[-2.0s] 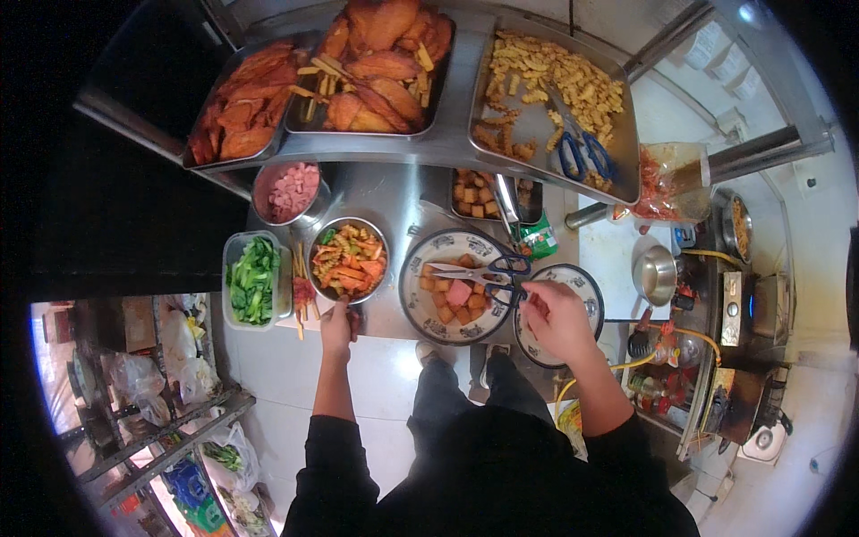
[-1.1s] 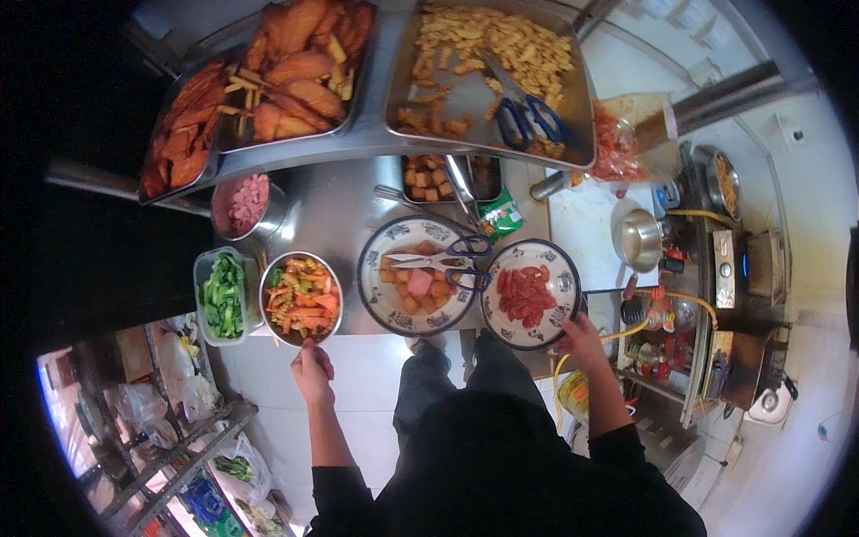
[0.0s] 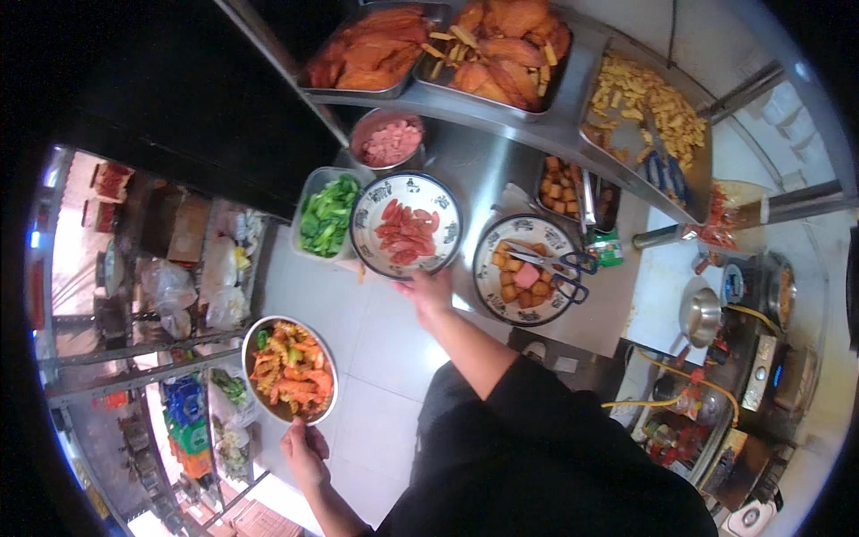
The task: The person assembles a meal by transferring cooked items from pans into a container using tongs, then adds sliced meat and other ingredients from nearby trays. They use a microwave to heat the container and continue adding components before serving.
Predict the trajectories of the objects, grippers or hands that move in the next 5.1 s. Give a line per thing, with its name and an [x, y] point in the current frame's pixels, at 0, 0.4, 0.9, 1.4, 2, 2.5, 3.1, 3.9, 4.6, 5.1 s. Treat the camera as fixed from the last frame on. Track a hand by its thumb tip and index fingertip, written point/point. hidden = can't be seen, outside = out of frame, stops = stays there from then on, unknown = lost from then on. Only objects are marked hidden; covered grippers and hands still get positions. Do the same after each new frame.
small steel saucepan with wooden handle: [290, 369] [347, 333] [419, 313] [502, 327] [631, 368] [667, 322] [683, 308] [686, 301] stops
steel tongs: [588, 199] [586, 199] [603, 242] [645, 333] [686, 327] [717, 355] [719, 343] [711, 335] [734, 316] [731, 327]
left hand: [292, 417]/[309, 438] [339, 384]/[352, 408] [399, 365]/[404, 390] [484, 379]/[485, 403] [615, 411]/[612, 430] [655, 363]/[647, 366] [667, 339]/[666, 338] [675, 337]/[672, 331] [676, 331]/[669, 329] [678, 331]/[674, 327]
right hand: [412, 268]/[423, 255] [566, 224]/[580, 217] [612, 288]/[619, 286] [625, 386]/[627, 377] [652, 353]/[656, 349] [697, 382]/[697, 380] [704, 375]/[705, 369] [703, 361]/[706, 352] [731, 339]/[733, 325] [734, 341]/[733, 331]

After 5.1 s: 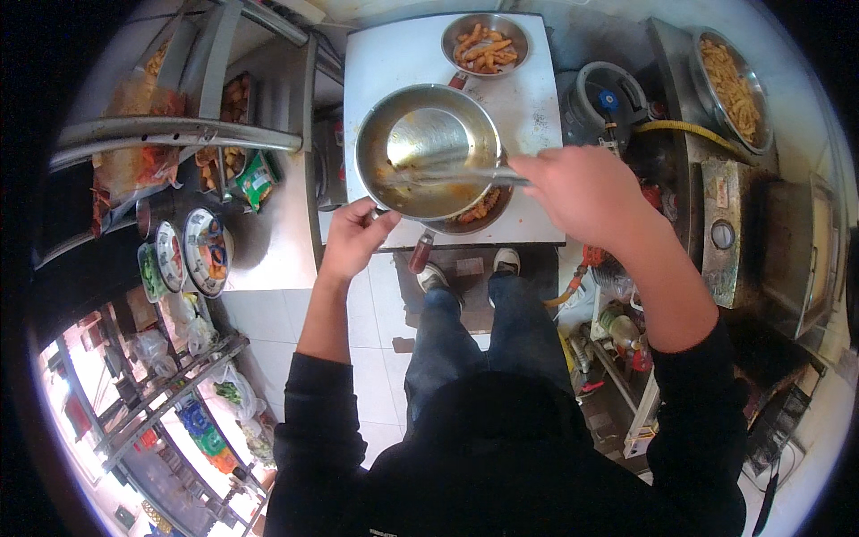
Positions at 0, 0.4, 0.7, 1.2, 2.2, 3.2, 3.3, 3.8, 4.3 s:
small steel saucepan with wooden handle: [428, 152] [285, 207] [263, 247] [259, 241] stops
steel tongs: [456, 175] [491, 213] [513, 195] [484, 202] [485, 228] [485, 224] [486, 214] [471, 225] [478, 204]
large steel pan with wooden handle: [466, 195] [466, 195] [466, 195] [455, 179] stops
left hand: [396, 218]/[396, 213] [302, 262]/[309, 271] [286, 284]/[297, 281] [435, 242]/[421, 233] [445, 233]/[450, 258] stops
right hand: [541, 190]/[535, 171] [538, 259]/[536, 211] [542, 245]/[545, 202] [537, 251]/[531, 200] [537, 264]/[522, 213] [536, 261]/[520, 211] [540, 256]/[529, 206] [513, 265]/[504, 228] [527, 250]/[516, 202]

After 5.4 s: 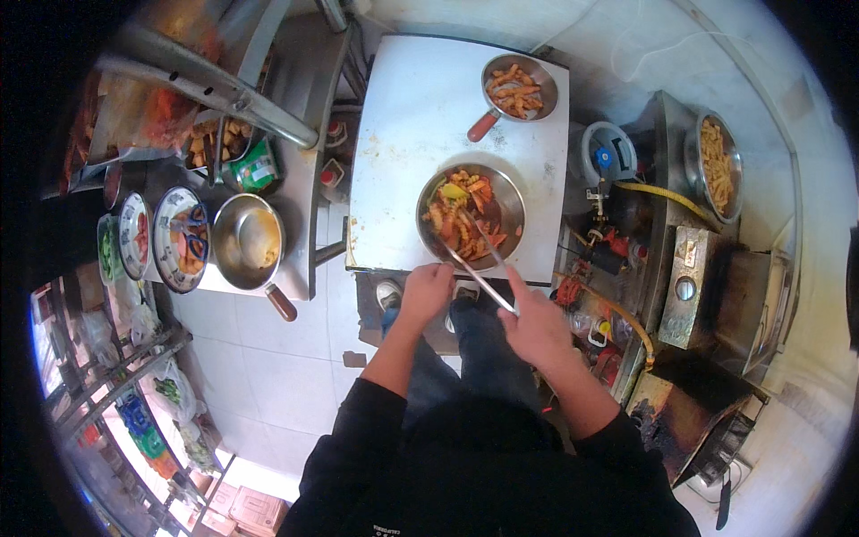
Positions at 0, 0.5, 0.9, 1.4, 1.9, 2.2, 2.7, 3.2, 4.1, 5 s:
steel tongs: [483, 264] [496, 256] [490, 272] [524, 264] [492, 229] [506, 247] [506, 247] [506, 247] hidden hidden
large steel pan with wooden handle: [470, 216] [471, 217] [475, 216] [477, 217] [482, 207] [485, 206] [485, 206] [485, 206] hidden hidden
left hand: [447, 264]/[448, 288] [446, 266]/[446, 290] [450, 266]/[450, 290] [447, 263]/[447, 287] [417, 251]/[417, 256] [369, 259]/[365, 259] [379, 383]/[376, 377] [313, 427]/[318, 427] [329, 502]/[331, 498] outside
right hand: [510, 314]/[520, 270] [549, 296]/[536, 250] [523, 314]/[532, 271] [549, 298]/[543, 248] [498, 277]/[517, 233] [631, 307]/[626, 292] [541, 351]/[539, 350] [447, 293]/[446, 293] [181, 488]/[181, 486] [227, 529]/[227, 525]

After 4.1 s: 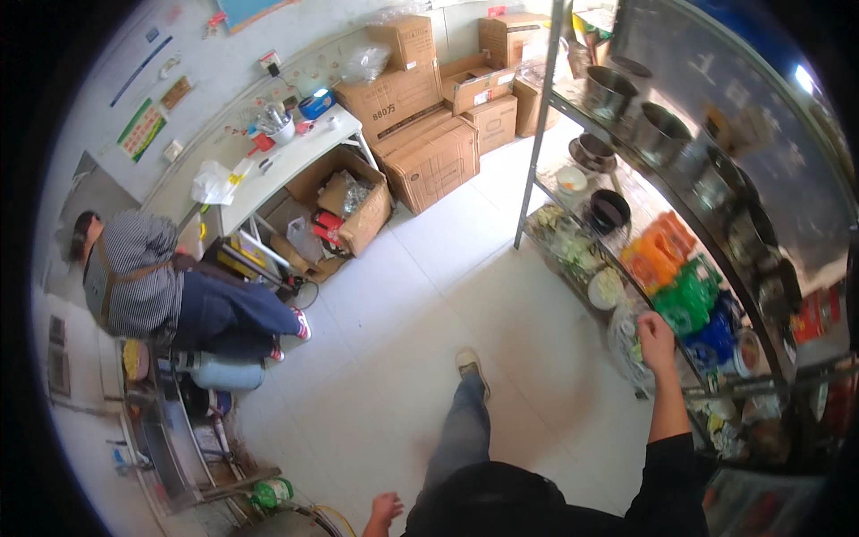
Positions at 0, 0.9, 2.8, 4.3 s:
brown takeaway container of rice: hidden hidden [823, 288] [746, 123]
left hand: [398, 492]/[399, 493] [403, 173]/[401, 177] [757, 206]/[756, 209] [759, 147]/[741, 151]
right hand: [638, 330]/[636, 332] [478, 126]/[482, 132] [796, 263]/[793, 262] [738, 122]/[730, 131]

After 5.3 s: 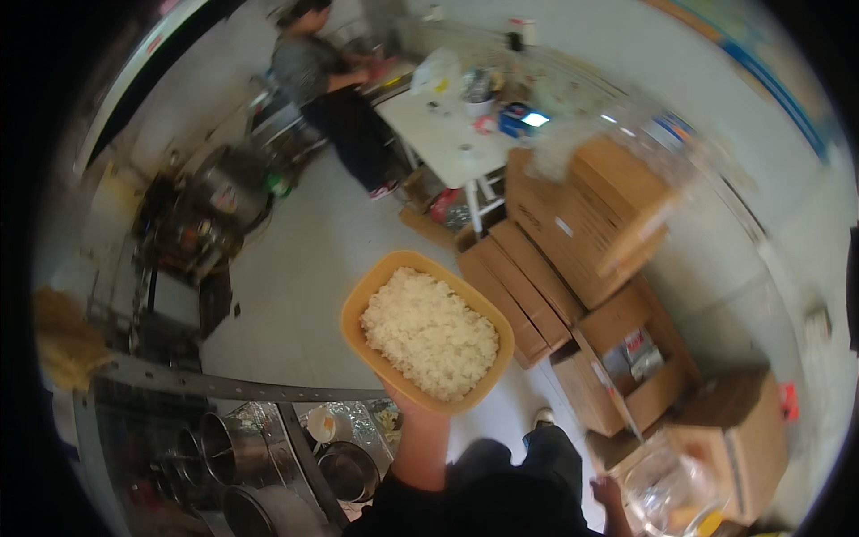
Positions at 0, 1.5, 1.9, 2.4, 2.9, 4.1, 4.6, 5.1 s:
patterned bowl of sliced sausage: hidden [133, 366] [133, 366] [133, 366] [133, 366] [118, 335] [117, 341] [118, 345]
brown takeaway container of rice: [427, 330] [152, 258] [148, 255] [142, 303] stops
left hand: [365, 353]/[401, 299] [162, 280]/[166, 273] [163, 282]/[169, 279] [151, 295]/[158, 295] [145, 371]/[150, 374] [126, 333]/[134, 342] stops
right hand: [592, 482]/[595, 485] [172, 254]/[177, 264] [161, 250]/[163, 253] [149, 300]/[152, 301] [173, 278]/[177, 278] [137, 342]/[131, 341] [124, 312]/[124, 319] [117, 325]/[120, 325]

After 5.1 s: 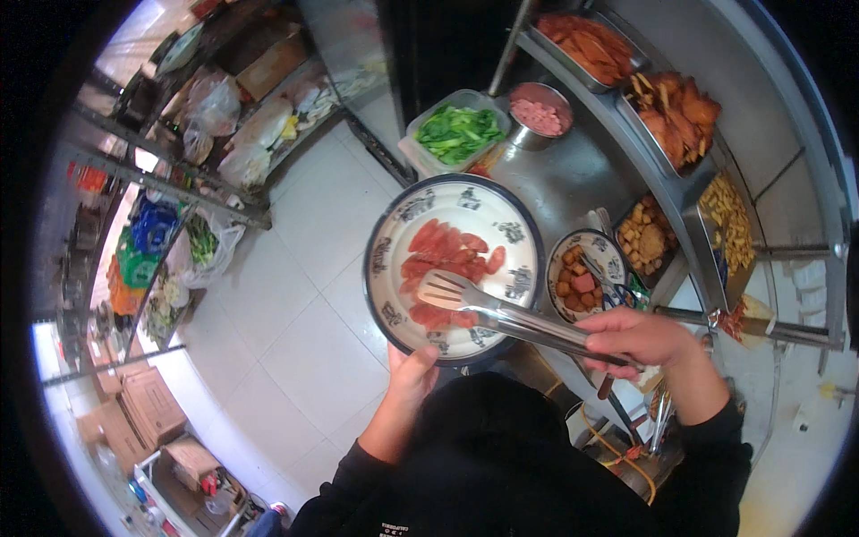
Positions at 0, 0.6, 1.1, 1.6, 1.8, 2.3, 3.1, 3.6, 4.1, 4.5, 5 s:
patterned bowl of sliced sausage: [454, 268] [415, 276] [425, 278] [427, 276] [424, 273] [436, 272] [487, 263] [427, 282] [481, 336] [491, 329] [480, 300]
steel tongs with black grips: [523, 318] [533, 317] [510, 296] [527, 263] [539, 302] [527, 287] [664, 250] [646, 236] hidden hidden hidden
microwave door: [479, 231] [479, 231] [479, 231] [479, 231] [479, 231] [479, 231] [479, 231] [479, 231] [479, 231] [479, 231] [420, 245]
left hand: [434, 350]/[419, 296] [405, 345]/[396, 296] [407, 356]/[402, 304] [406, 364]/[402, 310] [403, 363]/[401, 309] [406, 359]/[404, 307] [414, 333]/[421, 296] [359, 315]/[379, 289] [484, 272]/[485, 256] [489, 287]/[493, 272] [388, 296]/[390, 288]
right hand: [587, 345]/[565, 351] [615, 355]/[589, 301] [594, 342]/[569, 286] [621, 323]/[602, 273] [626, 340]/[601, 289] [628, 331]/[612, 281] [653, 254]/[673, 253] [481, 361]/[485, 333] [480, 368]/[485, 360] [490, 356]/[494, 350] [489, 324]/[491, 317]

